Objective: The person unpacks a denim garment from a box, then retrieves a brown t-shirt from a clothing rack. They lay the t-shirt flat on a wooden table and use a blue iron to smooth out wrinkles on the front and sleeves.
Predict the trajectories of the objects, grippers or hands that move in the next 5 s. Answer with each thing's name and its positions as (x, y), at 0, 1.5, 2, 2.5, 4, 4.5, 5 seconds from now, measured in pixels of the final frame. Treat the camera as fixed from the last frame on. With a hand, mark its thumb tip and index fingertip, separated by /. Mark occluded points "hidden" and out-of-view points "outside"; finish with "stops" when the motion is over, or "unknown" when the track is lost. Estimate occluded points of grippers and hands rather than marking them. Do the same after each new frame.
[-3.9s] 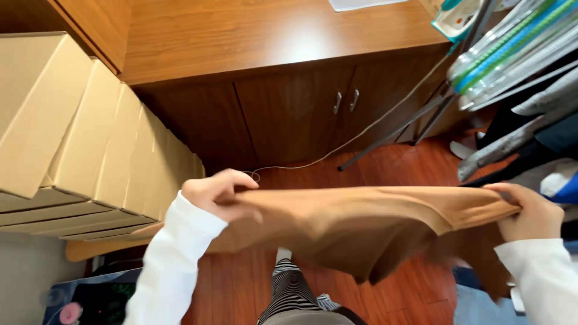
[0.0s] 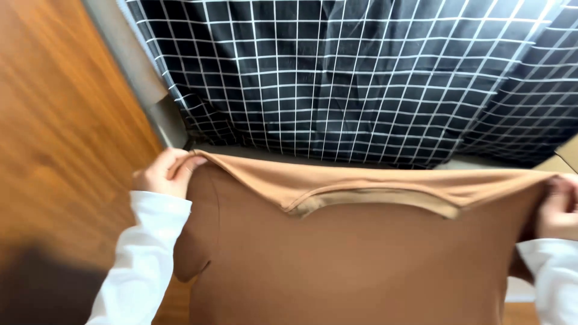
brown t-shirt: (352, 257) (333, 266) (332, 279) (331, 289) (342, 276) (324, 283) (324, 283)
left hand: (201, 157)/(194, 160) (160, 246)/(157, 248) unknown

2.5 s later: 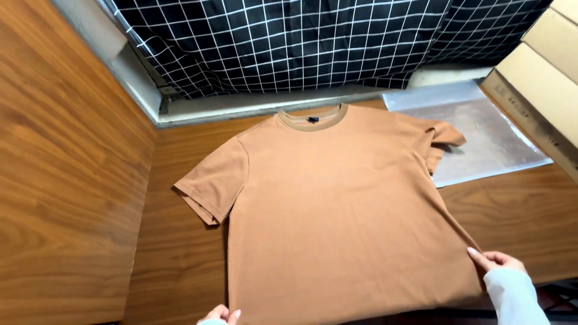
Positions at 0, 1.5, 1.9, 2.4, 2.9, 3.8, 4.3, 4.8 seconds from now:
brown t-shirt: (334, 212) (343, 193) (328, 203) (328, 203) (328, 203) (328, 203) (304, 199) (292, 194)
right hand: (469, 250)/(476, 260) (288, 175)/(288, 153) (365, 131)/(370, 115) (377, 165)/(385, 147) (400, 200)/(405, 180) (488, 252)/(496, 243) (431, 166)/(435, 174) (458, 185)/(462, 194)

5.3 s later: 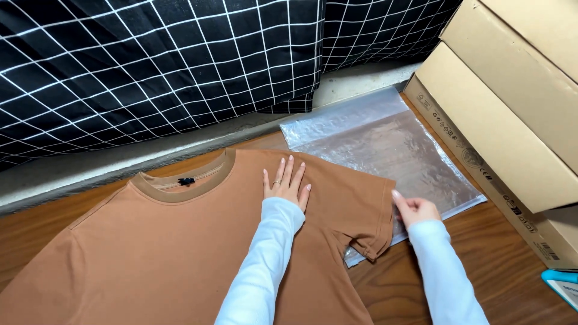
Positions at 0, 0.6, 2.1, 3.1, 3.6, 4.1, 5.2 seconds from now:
brown t-shirt: (194, 266) (193, 267) outside outside outside outside (193, 313)
blue and white iron: (564, 287) (564, 287) (564, 287) (564, 287) (564, 287) (564, 287) outside
left hand: (309, 184)/(303, 165) (310, 186)/(303, 167) (308, 189)/(308, 168) outside outside outside (337, 242)/(326, 231)
right hand: (391, 196)/(397, 209) (389, 199)/(402, 209) (381, 206)/(401, 188) outside outside outside outside

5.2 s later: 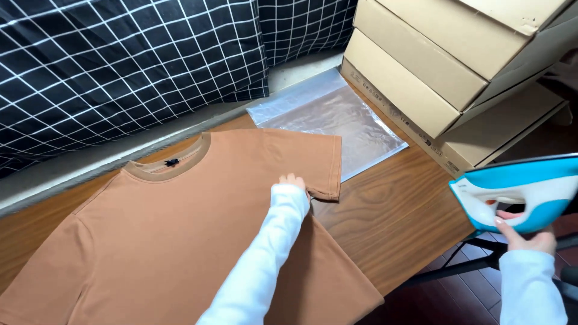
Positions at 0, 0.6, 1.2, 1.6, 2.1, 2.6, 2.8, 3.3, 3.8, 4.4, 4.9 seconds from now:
brown t-shirt: (194, 248) (180, 237) stops
blue and white iron: (517, 197) (443, 277) outside (40, 322) (105, 244) (120, 240) (104, 251) outside (117, 271) (120, 233) (235, 173)
left hand: (308, 192)/(298, 186) (301, 198)/(298, 194) outside/(100, 318) (54, 298)/(37, 284) (46, 319)/(34, 294) (118, 227)/(132, 222) (103, 234)/(113, 231) outside (77, 295)/(98, 282) (91, 248)/(77, 235) (90, 251)/(75, 237)
right hand: (497, 216)/(507, 214) (478, 310)/(452, 271) outside (11, 320)/(30, 315) (80, 230)/(98, 233) (177, 206)/(177, 215) (177, 217)/(179, 220) (166, 217)/(169, 222) (119, 271)/(124, 272) (101, 210)/(119, 220) (222, 150)/(233, 157)

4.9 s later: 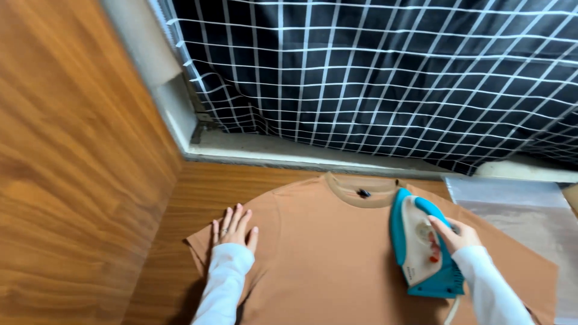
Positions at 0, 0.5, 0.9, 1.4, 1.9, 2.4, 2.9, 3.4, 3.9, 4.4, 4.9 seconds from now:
brown t-shirt: (357, 266) (357, 266) (357, 266) (357, 266) (357, 266) (357, 266) (370, 302) (369, 316) (361, 314) stops
blue and white iron: (424, 244) (454, 258) (446, 258) (422, 255) (313, 251) (291, 249) (289, 321) outside outside outside outside
left hand: (254, 231)/(249, 212) (272, 222)/(268, 209) (473, 252)/(468, 252) (443, 246)/(439, 248) (319, 238)/(318, 239) (260, 289)/(264, 281) (241, 286)/(243, 274) (237, 279)/(241, 263) (246, 310)/(240, 282) (241, 305)/(237, 280) outside
right hand: (430, 218)/(429, 227) (463, 227)/(461, 233) (464, 267)/(459, 261) (461, 266)/(453, 261) (467, 265)/(464, 263) (315, 240)/(320, 224) (289, 318)/(303, 292) outside outside outside outside

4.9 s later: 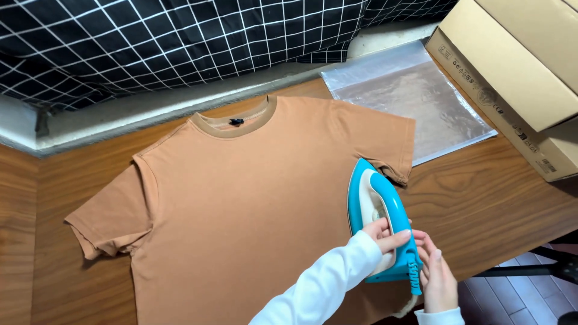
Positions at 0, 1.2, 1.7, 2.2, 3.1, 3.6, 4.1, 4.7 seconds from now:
blue and white iron: (381, 222) outside outside (319, 309) (408, 287) (295, 313) outside (370, 275)
left hand: (407, 235)/(410, 230) outside outside outside (435, 304)/(438, 289) outside/(317, 313) outside outside/(391, 303)
right hand: (438, 250)/(426, 236) (268, 268)/(269, 255) outside (321, 316)/(329, 301) (454, 272)/(421, 261) (432, 279)/(409, 272) (379, 275)/(383, 269) (391, 298)/(385, 279)

